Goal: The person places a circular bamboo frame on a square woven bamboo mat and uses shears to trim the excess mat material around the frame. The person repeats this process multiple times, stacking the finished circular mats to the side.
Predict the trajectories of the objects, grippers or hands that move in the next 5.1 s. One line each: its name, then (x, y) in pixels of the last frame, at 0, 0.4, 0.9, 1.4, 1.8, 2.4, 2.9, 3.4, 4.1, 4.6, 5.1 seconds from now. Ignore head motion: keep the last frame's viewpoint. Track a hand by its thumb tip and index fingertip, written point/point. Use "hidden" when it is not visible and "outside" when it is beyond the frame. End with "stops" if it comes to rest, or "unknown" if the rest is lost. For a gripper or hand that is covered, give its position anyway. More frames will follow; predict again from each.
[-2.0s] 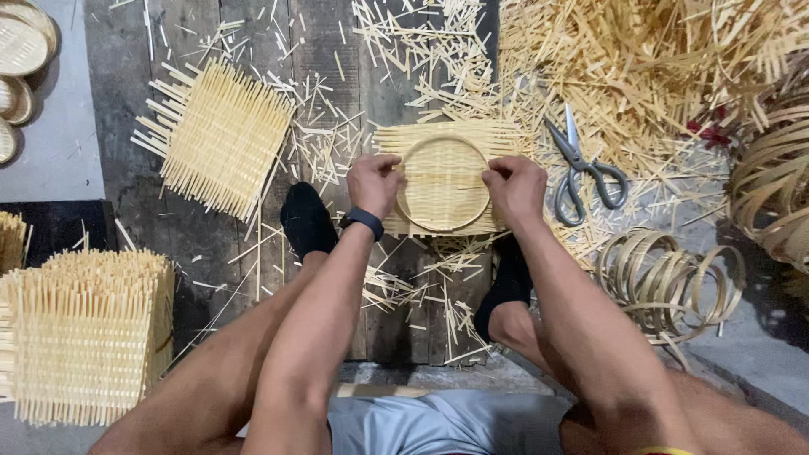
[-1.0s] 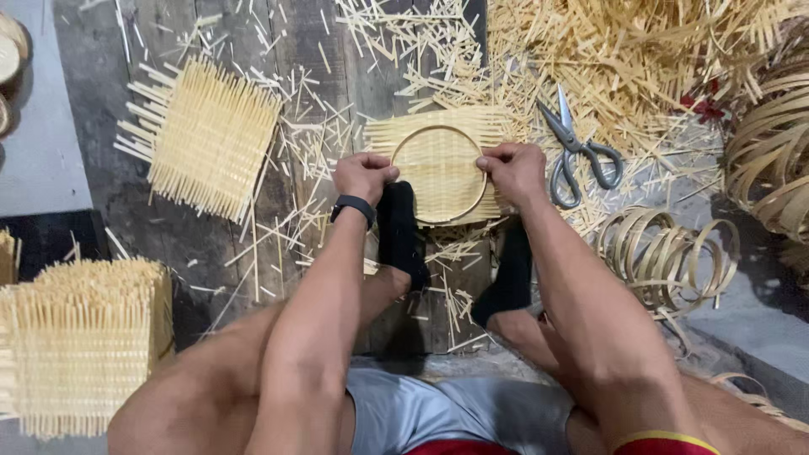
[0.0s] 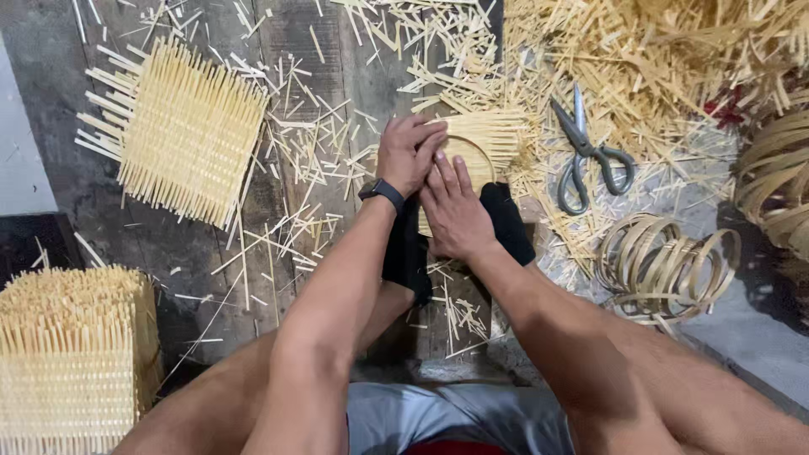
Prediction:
metal shears: (587, 150) (587, 150) (587, 150) (587, 150) (587, 150) (587, 150) (587, 150) (587, 150) (587, 150) (587, 150) (573, 167)
round wooden mold: hidden hidden hidden hidden hidden hidden hidden hidden hidden (461, 203) (454, 176)
bamboo ring frame: (455, 181) (462, 176) (458, 181) (454, 185) (455, 190) (459, 191) (455, 181) (451, 195) (442, 195) (470, 160) (453, 172)
woven bamboo mat: (463, 164) (474, 158) (467, 162) (468, 165) (469, 170) (472, 169) (470, 159) (451, 198) (441, 199) (471, 159) (456, 135)
left hand: (444, 135)/(445, 125) (447, 141)/(446, 129) (447, 136)/(448, 126) (444, 143)/(449, 127) (441, 149)/(444, 133) (444, 148)/(445, 134) (443, 138)/(440, 131) (449, 134)/(438, 143) (442, 138)/(430, 151) (457, 180)/(441, 165) (475, 195)/(419, 155)
right hand: (432, 234)/(424, 174) (429, 222)/(426, 181) (433, 230)/(423, 180) (423, 234)/(418, 180) (428, 235)/(419, 184) (429, 223)/(417, 178) (428, 225)/(418, 192) (466, 132)/(464, 141) (457, 125)/(463, 147) (697, 117)/(693, 144) (564, 208)/(593, 183)

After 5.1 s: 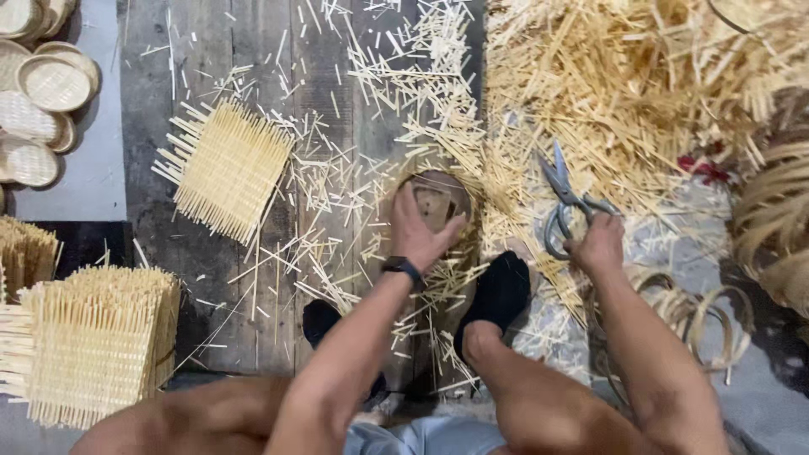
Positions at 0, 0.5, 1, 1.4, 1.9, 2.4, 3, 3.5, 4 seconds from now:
metal shears: (570, 201) (576, 232) (514, 205) (561, 219) (504, 223) (515, 206) (522, 202) (508, 197) (512, 200)
round wooden mold: (437, 202) (447, 204) (445, 205) (444, 209) (440, 208) (451, 202) (455, 210) (451, 206) (444, 213)
bamboo ring frame: (436, 198) (444, 202) (444, 203) (441, 207) (438, 207) (448, 200) (453, 207) (449, 205) (442, 211)
left hand: (458, 220)/(405, 183) (457, 235)/(460, 171) (469, 225)/(448, 176) (450, 239)/(453, 187) (444, 236)/(442, 190) (467, 226)/(427, 175) (454, 238)/(452, 173) (462, 234)/(450, 182) (453, 242)/(448, 187)
right hand: (567, 242)/(596, 218) (558, 258)/(578, 262) (530, 221)/(546, 214) (533, 229)/(544, 244) (491, 237)/(504, 257) (532, 228)/(550, 220) (523, 220)/(552, 206) (518, 220)/(543, 203) (519, 216)/(539, 210)

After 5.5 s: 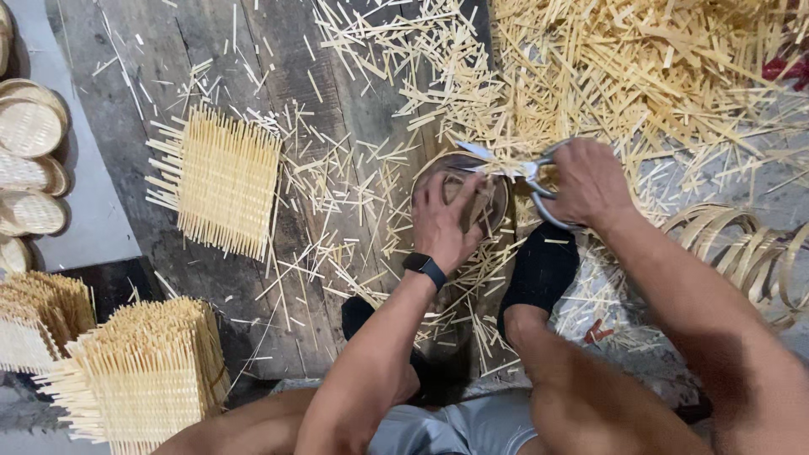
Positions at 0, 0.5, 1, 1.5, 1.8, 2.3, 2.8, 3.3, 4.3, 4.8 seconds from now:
metal shears: (526, 169) (529, 169) (616, 135) stops
round wooden mold: (461, 198) (456, 199) (469, 209) (477, 214) (471, 211) (474, 208) (465, 191) (480, 208) (550, 198) (493, 194)
bamboo ring frame: (460, 197) (455, 197) (470, 205) (477, 210) (472, 208) (475, 207) (465, 191) (464, 183) (416, 213) outside
woven bamboo mat: hidden hidden hidden hidden hidden hidden hidden (461, 180) (415, 213) outside
left hand: (472, 229)/(478, 173) (453, 236)/(484, 190) (443, 174)/(435, 160) (460, 183)/(453, 169) (430, 202)/(424, 200) (432, 214)/(432, 210) (443, 220)/(444, 223) (443, 183)/(459, 174) (375, 205)/(375, 200) (450, 180)/(455, 192)
right hand: (538, 189)/(566, 162) (550, 184)/(569, 178) (572, 184)/(583, 173) (506, 183)/(513, 184) (512, 203)/(514, 201) (515, 218)/(510, 213) (498, 212)/(497, 217) (469, 244)/(492, 181) (544, 215)/(576, 183) (506, 214)/(508, 166)

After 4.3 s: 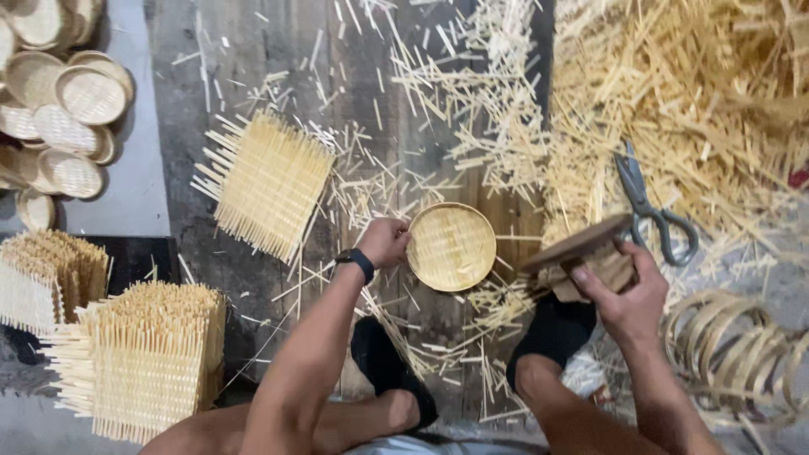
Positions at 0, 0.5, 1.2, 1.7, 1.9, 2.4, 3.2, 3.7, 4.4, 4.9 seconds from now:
round wooden mold: (584, 255) (527, 241) (466, 211) hidden hidden hidden hidden hidden hidden hidden
bamboo ring frame: (451, 246) outside hidden hidden hidden hidden hidden hidden hidden hidden
woven bamboo mat: (451, 246) outside hidden hidden hidden hidden hidden hidden hidden hidden
woven bamboo mat: (272, 186) (272, 186) (257, 175) (457, 211) (472, 221) (474, 221) (479, 212) stops
bamboo ring frame: hidden hidden hidden hidden hidden hidden outside outside (497, 322) (478, 283)
left hand: (406, 231)/(405, 227) (486, 221)/(485, 233) (293, 213)/(271, 196) (436, 259)/(444, 234) (464, 293)/(472, 258) (421, 223)/(409, 218) (416, 211)/(404, 193) (479, 288)/(521, 366) (405, 224)/(426, 243) (417, 188)/(422, 215)
right hand: (581, 271)/(612, 246) (549, 264)/(551, 219) (526, 255)/(517, 254) (554, 221)/(528, 216) (512, 229)/(518, 214) (510, 226)/(522, 212) outside (484, 412)/(538, 396) (602, 243)/(567, 265) (562, 219)/(548, 251)

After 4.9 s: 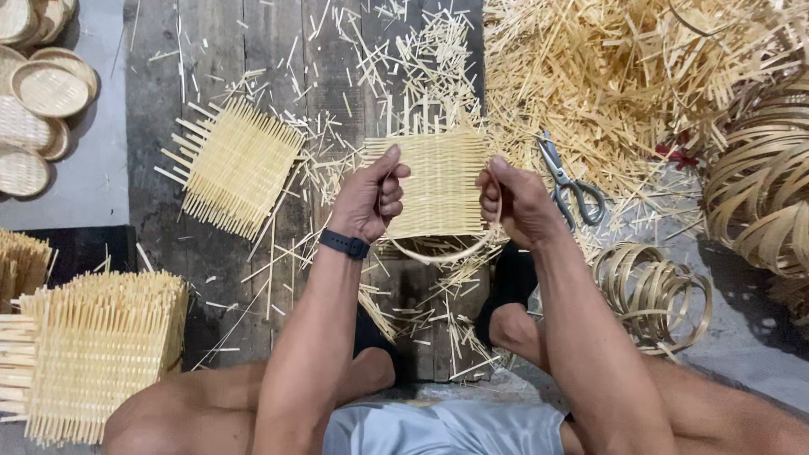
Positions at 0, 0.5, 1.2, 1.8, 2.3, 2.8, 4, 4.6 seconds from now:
metal shears: (564, 182) (564, 182) (564, 182) (564, 182) (564, 182) (564, 182) (557, 195) (552, 199)
woven bamboo mat: (430, 183) (430, 183) (430, 183) (430, 183) (444, 160) (429, 183) (445, 174) (440, 155)
bamboo ring frame: (440, 221) (426, 194) (428, 190) (428, 195) (439, 177) (431, 185) (432, 210) (431, 193)
left hand: (391, 151)/(394, 173) (386, 192)/(382, 178) (388, 192)/(382, 184) (392, 180)/(384, 176) (427, 140)/(430, 142) (432, 142)/(424, 150) (428, 232)/(397, 199) (446, 228)/(429, 164)
right hand: (496, 162)/(488, 189) (466, 185)/(470, 179) (468, 181)/(473, 177) (465, 181)/(468, 180) (408, 223)/(411, 181) (442, 149)/(437, 145) (556, 227)/(576, 209) (517, 216)/(516, 226)

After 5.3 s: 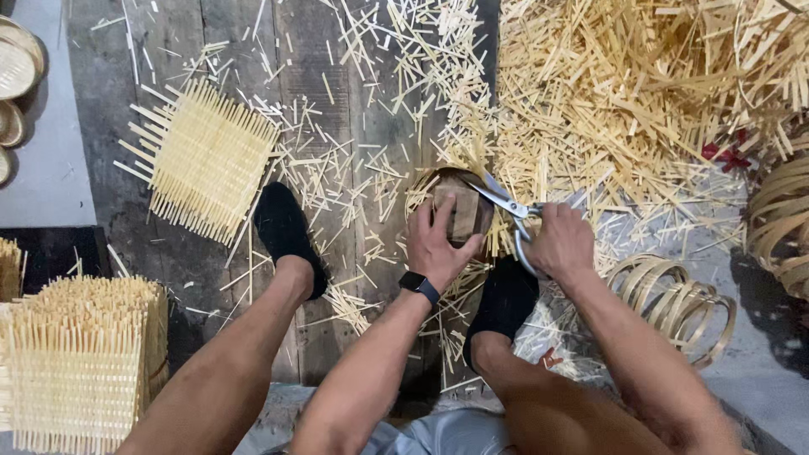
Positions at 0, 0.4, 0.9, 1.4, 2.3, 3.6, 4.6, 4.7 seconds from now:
metal shears: (518, 211) (522, 204) (526, 201) (534, 200) (528, 201) (525, 202) (588, 181) (588, 181)
round wooden mold: (453, 210) (464, 216) (460, 214) (464, 216) (458, 213) (453, 220) (463, 233) (461, 231)
woven bamboo mat: (436, 174) (450, 176) (457, 174) (438, 181) (434, 174) hidden hidden hidden
bamboo ring frame: (451, 207) (462, 212) (457, 211) (462, 212) (456, 210) (452, 218) (464, 226) (462, 224)
left hand: (474, 240)/(448, 194) (469, 247)/(458, 189) (456, 245)/(460, 191) (471, 246)/(447, 190) (473, 239)/(455, 187) (467, 253)/(468, 192) (453, 195)/(449, 185) (453, 191)/(448, 181)
right hand: (524, 233)/(554, 224) (535, 223)/(556, 206) (543, 215)/(555, 204) (536, 219)/(567, 207) (546, 219)/(557, 202) (532, 223)/(565, 207) (494, 221)/(496, 216) (493, 217)/(496, 214)

